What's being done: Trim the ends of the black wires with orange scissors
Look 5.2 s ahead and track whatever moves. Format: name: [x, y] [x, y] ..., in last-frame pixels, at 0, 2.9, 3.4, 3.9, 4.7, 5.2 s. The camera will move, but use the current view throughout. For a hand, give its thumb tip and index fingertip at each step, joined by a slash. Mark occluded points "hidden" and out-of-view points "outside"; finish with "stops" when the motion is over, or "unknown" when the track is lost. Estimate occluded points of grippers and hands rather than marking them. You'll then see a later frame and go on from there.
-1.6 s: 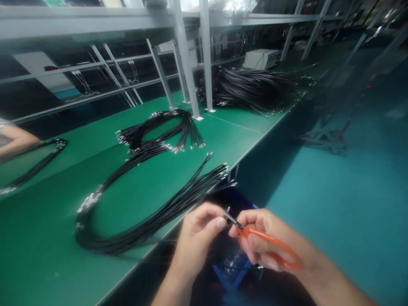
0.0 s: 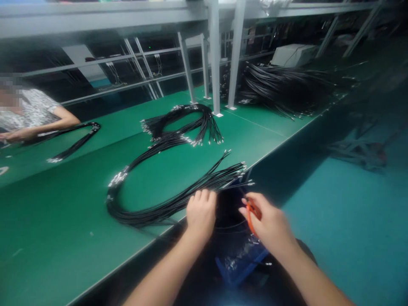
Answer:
orange-handled scissors: [251, 216] hidden hidden [288, 228] [282, 216] [269, 217]

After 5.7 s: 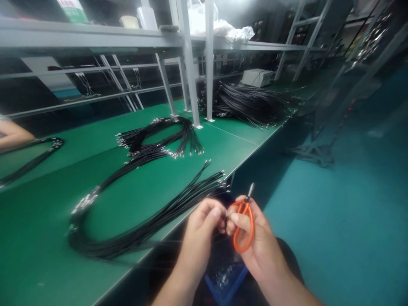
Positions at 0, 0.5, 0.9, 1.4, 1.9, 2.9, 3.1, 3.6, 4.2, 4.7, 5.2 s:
orange-handled scissors: [245, 220] [244, 220] [244, 221] [245, 219] [247, 217] [242, 227] [240, 227] [247, 235] [257, 246] [246, 246] [246, 246]
black wire: [226, 216] [228, 215] [227, 213] [227, 215] [226, 214] [220, 213] [224, 216] [227, 217] [213, 208] [222, 210] [225, 211]
left hand: [225, 209]/[226, 216] [228, 212]/[227, 215] [227, 210]/[225, 215] [226, 220]/[228, 223] [229, 218]/[227, 226] [216, 208]/[218, 214] [217, 219]/[224, 211] [224, 224]/[229, 224] [219, 212]/[221, 211] [223, 214]/[224, 215] [225, 214]/[226, 216]
right hand: [232, 213]/[239, 202] [233, 212]/[238, 202] [234, 212]/[238, 203] [233, 209]/[238, 200] [230, 205]/[242, 199] [230, 219]/[235, 209] [230, 219]/[235, 210] unknown

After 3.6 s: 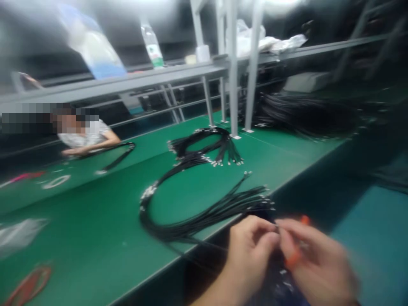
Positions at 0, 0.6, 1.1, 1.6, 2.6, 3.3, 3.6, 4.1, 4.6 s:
orange-handled scissors: [304, 254] [316, 269] [302, 264] [301, 266] [299, 268] [320, 262] [263, 249] [317, 245] [333, 249]
black wire: [277, 229] [261, 216] [269, 221] [272, 222] [272, 223] hidden hidden hidden hidden
black wire: hidden hidden hidden hidden hidden hidden hidden [304, 222] [296, 233]
left hand: [274, 235]/[279, 236] [268, 221]/[270, 222] [271, 225]/[272, 226] [273, 226]/[274, 228] [272, 226]/[274, 229] [254, 229]/[258, 229] [221, 208]/[223, 212] [300, 225]/[309, 230] [290, 237]/[292, 243]

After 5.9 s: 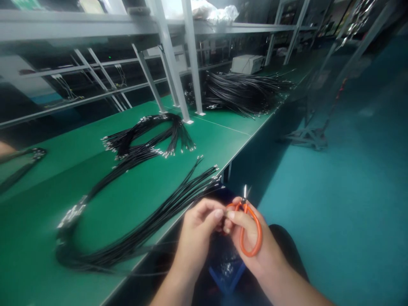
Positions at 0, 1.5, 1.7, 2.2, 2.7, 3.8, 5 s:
orange-handled scissors: [247, 222] [245, 221] [238, 228] [244, 250] [239, 247] [240, 249] [223, 228]
black wire: [225, 212] [218, 213] [217, 214] [206, 206] [216, 210] [216, 211] hidden
left hand: [224, 210]/[226, 215] [221, 220]/[214, 225] [221, 222]/[216, 228] [210, 210]/[209, 211] [217, 215]/[215, 215] [218, 215]/[217, 216] [177, 208]/[179, 210]
right hand: [229, 212]/[235, 205] [226, 209]/[234, 201] [221, 213]/[226, 208] [220, 251]/[222, 230] [211, 235]/[215, 230] [215, 241]/[218, 235] [212, 224]/[216, 216]

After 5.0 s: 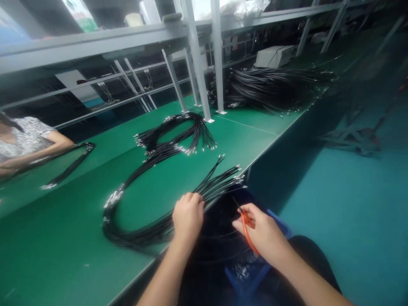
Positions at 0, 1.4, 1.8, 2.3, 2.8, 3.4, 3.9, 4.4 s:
orange-handled scissors: [247, 228] [292, 223] [287, 223] [276, 226] [275, 224] [271, 222] [269, 222] [267, 223]
black wire: hidden [258, 215] [257, 215] [251, 211] [248, 210] [242, 206] [237, 208] [233, 210]
left hand: [199, 202]/[201, 204] [258, 220]/[260, 227] [255, 223]/[259, 223] [249, 210]/[253, 218] [245, 208]/[245, 217] [227, 208]/[234, 199] [244, 220]/[244, 217] [233, 215]/[238, 208]
right hand: [236, 222]/[238, 215] [268, 204]/[277, 198] [266, 209]/[270, 202] [254, 213]/[261, 207] [253, 209]/[260, 205] [251, 206]/[258, 201] unknown

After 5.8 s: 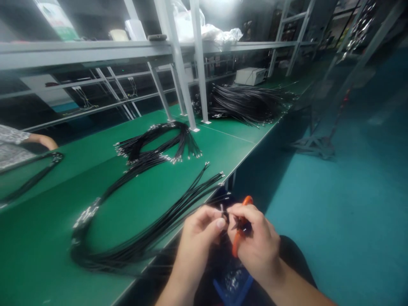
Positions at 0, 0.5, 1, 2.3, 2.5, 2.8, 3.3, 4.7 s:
orange-handled scissors: [241, 227] [246, 252] [246, 251] [250, 253] [250, 253] [251, 254] [263, 236] [250, 225]
left hand: [224, 219]/[223, 223] [220, 215]/[219, 215] [222, 217]/[220, 218] [227, 219]/[225, 220] [227, 218]/[226, 220] [226, 217]/[225, 218] [202, 219]/[204, 219] [230, 221]/[230, 228]
right hand: [233, 220]/[231, 211] [223, 250]/[224, 237] [220, 245]/[230, 239] [227, 246]/[232, 239] [227, 246]/[233, 239] [230, 250]/[237, 242] [237, 223]/[245, 215] [233, 212]/[242, 203]

